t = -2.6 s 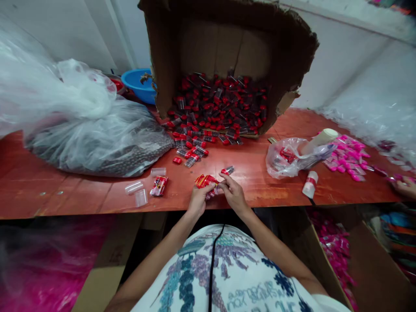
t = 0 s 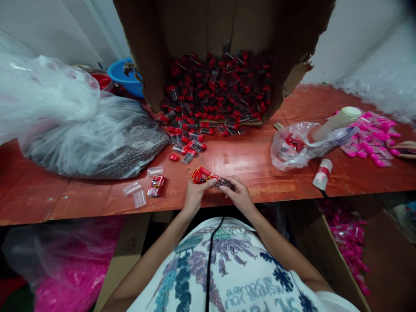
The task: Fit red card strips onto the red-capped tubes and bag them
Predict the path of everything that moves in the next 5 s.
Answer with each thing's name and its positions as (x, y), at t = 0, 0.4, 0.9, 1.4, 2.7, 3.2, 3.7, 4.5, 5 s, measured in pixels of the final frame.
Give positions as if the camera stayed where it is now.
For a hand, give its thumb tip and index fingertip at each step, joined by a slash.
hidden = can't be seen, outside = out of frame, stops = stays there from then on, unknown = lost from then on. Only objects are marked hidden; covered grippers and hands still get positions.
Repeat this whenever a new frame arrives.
stack of red printed card strips: (201, 176) (206, 176) (207, 178) (200, 181) (184, 178) (184, 176) (192, 176) (196, 176) (197, 179)
red-capped clear tube: (224, 182) (223, 181) (222, 178) (243, 177) stops
left hand: (216, 179)/(211, 178) (221, 182)/(217, 180) (221, 183)/(219, 178) (211, 182)/(208, 179) (193, 176)/(189, 174) (201, 179)/(195, 179) (208, 182)/(203, 173) (212, 183)/(208, 178) (211, 181)/(210, 178)
right hand: (222, 188)/(220, 178) (221, 186)/(222, 175) (223, 187)/(222, 175) (217, 184)/(215, 175) (208, 186)/(208, 174) (208, 189)/(205, 179) (211, 187)/(211, 173) stops

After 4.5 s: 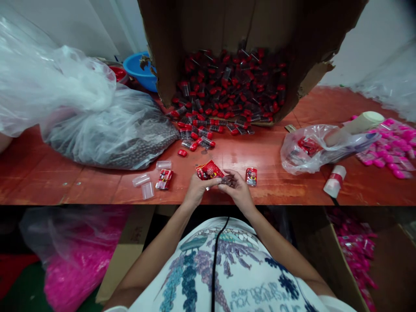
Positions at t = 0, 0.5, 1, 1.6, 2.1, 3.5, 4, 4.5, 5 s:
stack of red printed card strips: (205, 172) (206, 175) (201, 176) (186, 173) (193, 174) (207, 170) (208, 173) (210, 174) (211, 176)
red-capped clear tube: (224, 179) (220, 176) (248, 171) stops
red-capped clear tube: hidden hidden hidden (205, 145) (234, 167) (224, 177) (225, 181) (223, 180) (221, 178)
left hand: (221, 180)/(217, 175) (220, 178)/(218, 175) (210, 176)/(208, 174) (192, 172)/(188, 170) (200, 172)/(198, 172) (220, 178)/(215, 173) (223, 180)/(218, 174) (224, 181)/(220, 179) (222, 181)/(221, 176)
right hand: (220, 186)/(223, 171) (221, 185)/(220, 173) (219, 180)/(216, 172) (208, 148)/(204, 139) (231, 169)/(229, 164) (224, 183)/(222, 176) (224, 186)/(225, 175) stops

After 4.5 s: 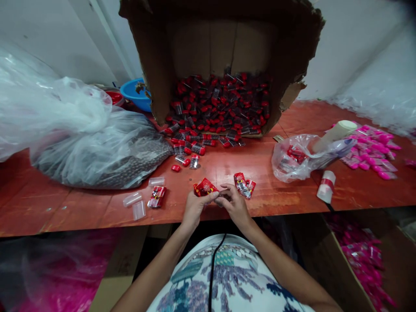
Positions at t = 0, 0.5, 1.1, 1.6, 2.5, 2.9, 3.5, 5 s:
stack of red printed card strips: (203, 188) (204, 190) (198, 197) (175, 193) (184, 190) (186, 190) (191, 187) (191, 187)
red-capped clear tube: (218, 193) (216, 191) (235, 182) stops
red-capped clear tube: (195, 161) (195, 161) (195, 161) (195, 161) (210, 192) (212, 193) stops
left hand: (217, 194)/(213, 192) (216, 194)/(215, 189) (206, 195)/(203, 188) (183, 188)/(179, 187) (193, 184)/(191, 185) (196, 184)/(193, 184) (203, 188)/(200, 185) (205, 186)/(200, 185)
right hand: (219, 199)/(220, 187) (220, 201)/(218, 188) (230, 190)/(231, 182) (193, 170)/(190, 167) (207, 201)/(208, 184) (210, 202)/(210, 186) stops

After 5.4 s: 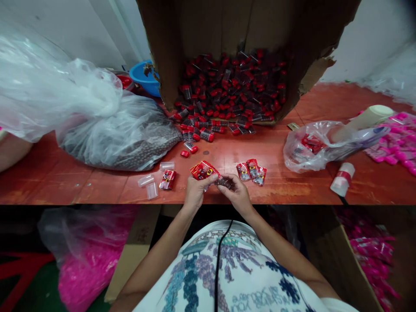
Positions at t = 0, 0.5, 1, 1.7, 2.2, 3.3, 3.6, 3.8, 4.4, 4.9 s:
stack of red printed card strips: (202, 171) (207, 173) (208, 175) (193, 176) (179, 174) (202, 174) (204, 173) (205, 171) (207, 169) (208, 169)
red-capped clear tube: (222, 180) (221, 177) (222, 177) (234, 168) stops
red-capped clear tube: hidden hidden hidden hidden hidden (220, 186) (223, 180) stops
left hand: (218, 176)/(212, 175) (222, 182)/(218, 176) (224, 183)/(221, 176) (203, 175)/(199, 173) (183, 171)/(178, 170) (208, 169)/(205, 170) (219, 176)/(212, 171) (218, 175)/(213, 171) (220, 177)/(217, 171) (222, 177)/(218, 173)
right hand: (220, 187)/(221, 176) (222, 186)/(226, 175) (220, 188)/(220, 171) (206, 178)/(199, 171) (192, 153)/(182, 149) (220, 181)/(214, 179) (223, 180)/(224, 174) (226, 180)/(227, 176) stops

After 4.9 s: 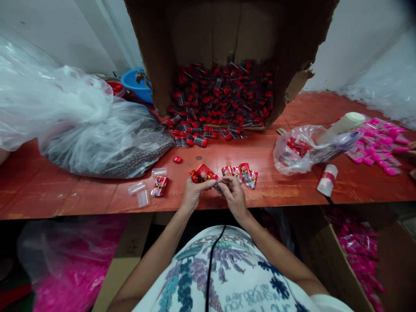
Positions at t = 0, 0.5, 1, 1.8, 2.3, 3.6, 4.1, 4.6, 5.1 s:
stack of red printed card strips: (201, 174) (201, 176) (198, 178) (200, 185) (181, 183) (189, 182) (198, 181) stops
red-capped clear tube: (216, 182) (217, 183) (214, 181) (228, 175) stops
red-capped clear tube: hidden hidden hidden hidden hidden (204, 190) (216, 185) stops
left hand: (214, 182)/(211, 178) (215, 183)/(211, 179) (212, 183)/(208, 179) (207, 183)/(207, 180) (186, 179)/(182, 178) (193, 174)/(190, 175) (204, 175)/(201, 175) stops
right hand: (221, 185)/(222, 180) (220, 186)/(220, 182) (219, 188)/(219, 179) (227, 181)/(229, 168) (194, 167)/(186, 161) (213, 194)/(208, 190) (219, 192)/(215, 182) (223, 190)/(220, 180) (222, 191)/(218, 183)

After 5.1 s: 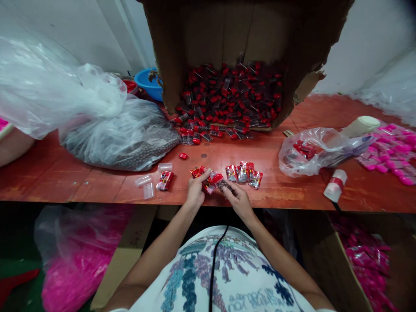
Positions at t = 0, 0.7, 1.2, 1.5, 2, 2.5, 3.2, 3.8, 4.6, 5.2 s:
stack of red printed card strips: (202, 176) (201, 176) (202, 173) (203, 175) (204, 174) (209, 178) (212, 184) (187, 179) (177, 180) (192, 176)
red-capped clear tube: (222, 182) (223, 181) (219, 182) (219, 181) (218, 181) (220, 179) (229, 172) (224, 170) stops
red-capped clear tube: hidden hidden hidden hidden hidden hidden hidden hidden (204, 168) (213, 178)
left hand: (211, 171)/(207, 171) (210, 171)/(207, 172) (213, 172)/(210, 172) (217, 179)/(213, 176) (218, 181)/(214, 177) (220, 181)/(219, 178) (221, 186)/(219, 176) (193, 173)/(190, 173) (185, 171)/(182, 173) (202, 172)/(198, 170)
right hand: (225, 188)/(222, 180) (226, 189)/(225, 178) (224, 189)/(222, 178) (224, 188)/(222, 179) (226, 187)/(224, 183) (227, 185)/(228, 177) (235, 177)/(236, 174) (199, 170)/(193, 166) (207, 173)/(202, 163) (218, 182)/(217, 173)

